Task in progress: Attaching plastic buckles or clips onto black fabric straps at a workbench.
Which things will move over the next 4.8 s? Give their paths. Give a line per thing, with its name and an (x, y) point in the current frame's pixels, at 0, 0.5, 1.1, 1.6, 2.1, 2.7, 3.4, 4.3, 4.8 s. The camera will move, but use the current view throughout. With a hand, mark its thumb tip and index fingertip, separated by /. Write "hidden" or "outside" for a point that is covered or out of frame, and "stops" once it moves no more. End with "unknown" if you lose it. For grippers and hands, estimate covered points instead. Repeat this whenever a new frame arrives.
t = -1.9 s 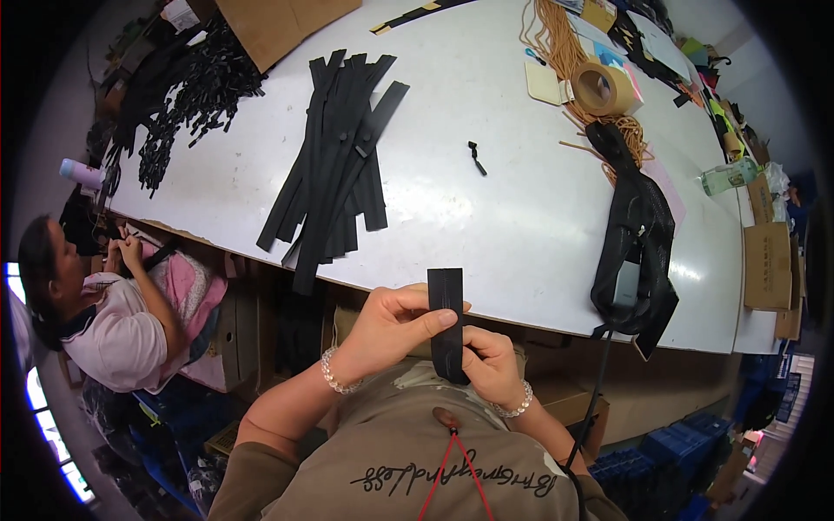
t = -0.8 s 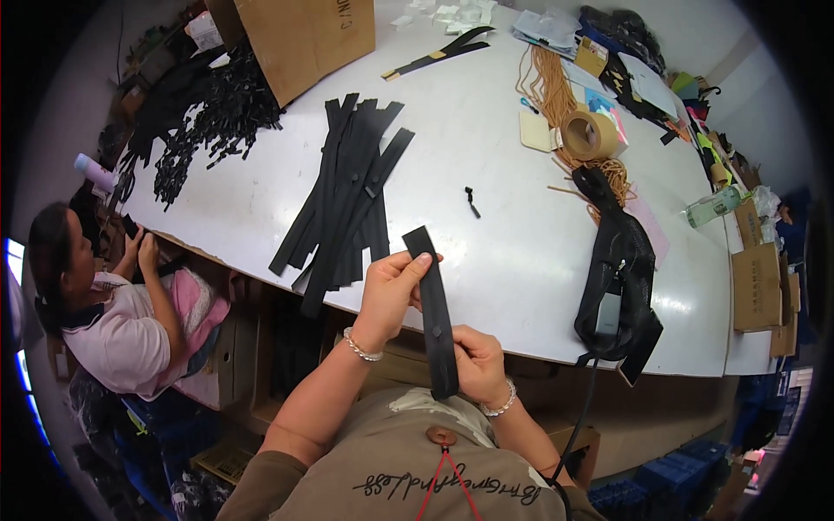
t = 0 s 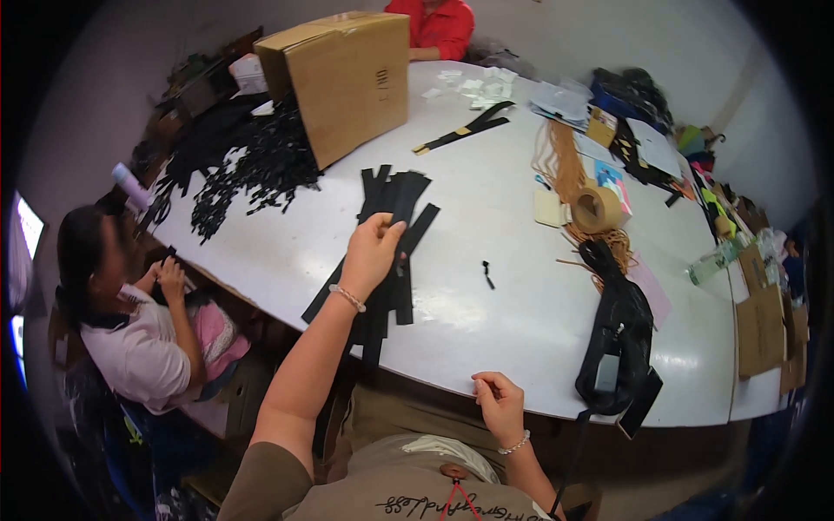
handful of black plastic clips: (276, 176) (276, 176) (276, 176) (285, 166) (266, 173) (365, 136) (491, 252) stops
bundle of black zipper straps: hidden hidden hidden hidden hidden (232, 114) (232, 114) (296, 242) (272, 241)
left hand: (404, 228)/(399, 225) (286, 205)/(307, 202) (271, 180)/(249, 178) (295, 182)/(283, 167) (250, 169)/(253, 177) (359, 122)/(365, 139) (480, 241)/(475, 230) (308, 219)/(278, 239) (276, 225)/(277, 232)
right hand: (481, 383)/(477, 380) (479, 381)/(478, 378) (493, 367)/(492, 363) (480, 372)/(482, 368) stops

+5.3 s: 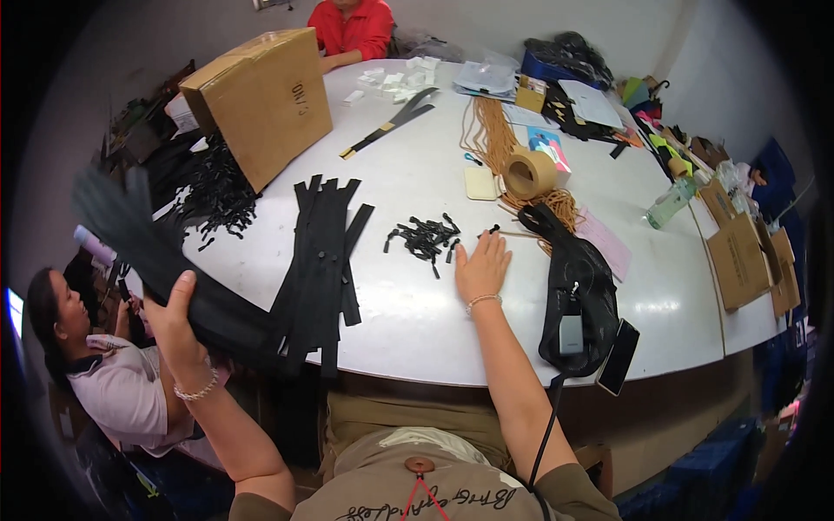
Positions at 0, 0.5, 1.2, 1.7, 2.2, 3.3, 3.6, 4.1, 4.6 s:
bundle of black zipper straps: (189, 289) (450, 226) (485, 299) (507, 293) (504, 303) (496, 294) stops
black zipper strap: hidden hidden hidden hidden hidden (387, 368) (393, 376) (424, 384) (425, 388)
left hand: (186, 273)/(167, 253) (455, 312)/(420, 228) (479, 323)/(456, 286) (517, 330)/(523, 302) (474, 318)/(487, 287) (384, 330)/(393, 323) (394, 350)/(403, 344) (434, 391)/(444, 386) (425, 364)/(426, 366)
right hand: (462, 248)/(491, 233) (506, 269)/(495, 252) (497, 316)/(516, 299) (516, 289)/(510, 296) (521, 300)/(532, 282) (412, 361)/(411, 339) (442, 374)/(446, 356) (442, 351)/(442, 348) (435, 370)/(438, 373)

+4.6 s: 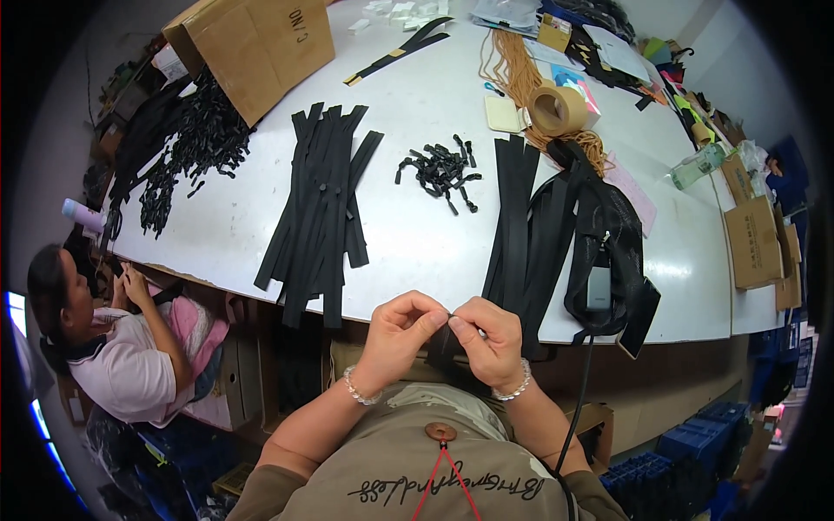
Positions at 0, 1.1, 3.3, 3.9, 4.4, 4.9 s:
black zipper strap: (443, 344) (466, 317) (475, 336) (488, 361) (465, 356) (460, 357)
left hand: (443, 316)/(444, 318) (453, 263)/(456, 259) (455, 324)/(457, 309) (446, 308)/(452, 303) (441, 318)/(449, 311) (438, 316)/(452, 312)
right hand: (454, 323)/(458, 326) (469, 294)/(466, 293) (468, 316)/(480, 308) (486, 337)/(478, 341) (460, 338)/(459, 346) (461, 332)/(455, 345)

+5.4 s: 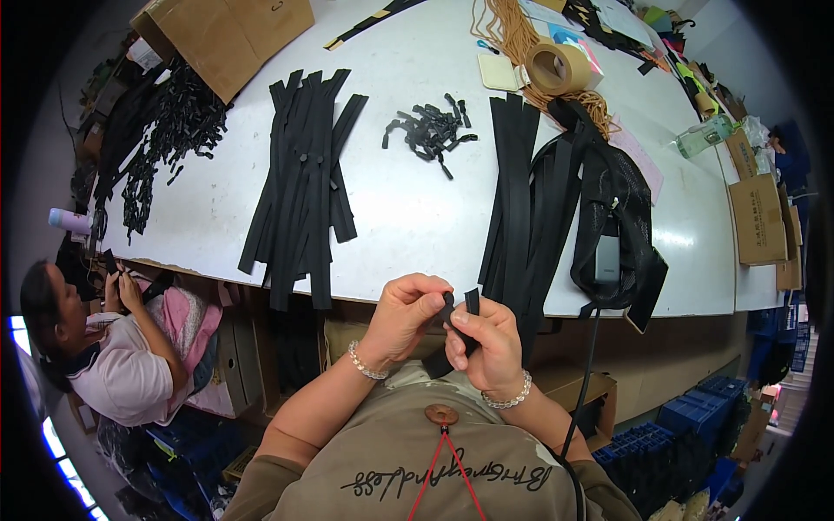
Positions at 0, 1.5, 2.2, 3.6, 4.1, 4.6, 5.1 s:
black zipper strap: (459, 339) (448, 348) (445, 350) (446, 355) (445, 355) (464, 319) (469, 332)
right hand: (460, 312)/(454, 324) (470, 313)/(470, 333) (469, 311)/(467, 331) (469, 309)/(468, 331) (467, 310)/(463, 329) (471, 303)/(475, 289) (481, 323)/(483, 318)

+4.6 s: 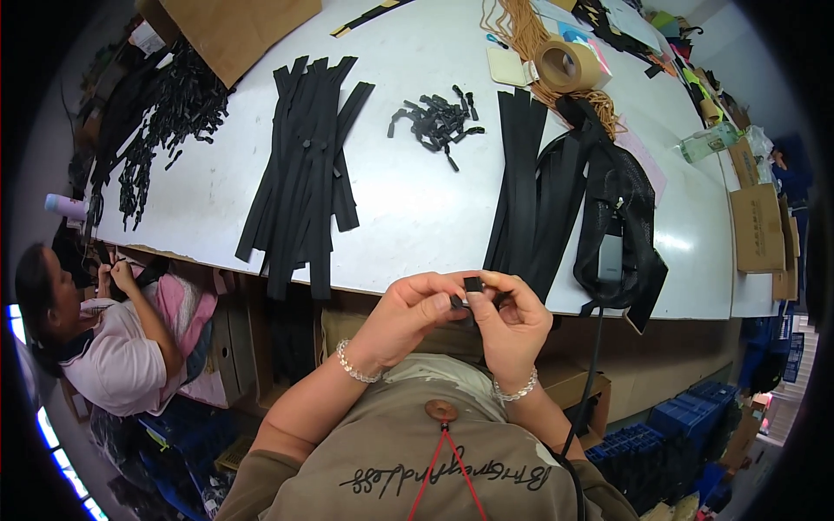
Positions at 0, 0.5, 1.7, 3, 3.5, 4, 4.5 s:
black zipper strap: (469, 313) (474, 326) (475, 340) (455, 327) (453, 329) (452, 332) (445, 335)
left hand: (446, 295)/(462, 292) (448, 300)/(460, 297) (452, 327)/(457, 293) (445, 319)/(444, 306) (444, 322)/(441, 313) (444, 322)/(440, 314) (443, 312)/(441, 306)
right hand: (476, 296)/(481, 282) (487, 317)/(489, 313) (483, 308)/(492, 287) (471, 310)/(471, 297) (470, 317)/(471, 303) (467, 315)/(466, 302) (465, 313)/(458, 298)

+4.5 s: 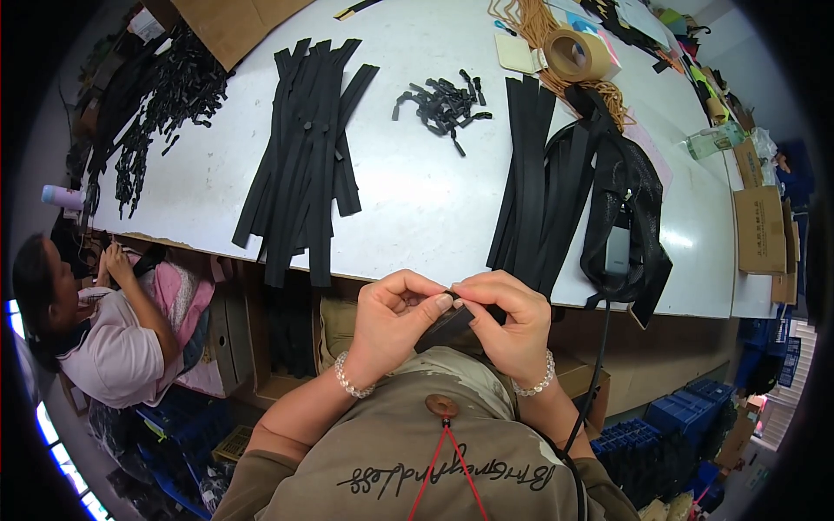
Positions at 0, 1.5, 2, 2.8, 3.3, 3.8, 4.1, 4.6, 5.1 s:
left hand: (447, 302)/(445, 296) (437, 293)/(451, 291) (438, 297)/(449, 295) (433, 290)/(447, 292) (438, 295)/(448, 299) (437, 297)/(445, 301) (438, 303)/(449, 298) (439, 322)/(433, 286) (445, 325)/(432, 296)
right hand: (471, 303)/(464, 287) (457, 314)/(472, 326) (457, 317)/(474, 327) (455, 316)/(463, 328) (454, 317)/(467, 329) (451, 314)/(460, 324) (457, 306)/(459, 313) (453, 316)/(457, 298) (454, 317)/(452, 304)

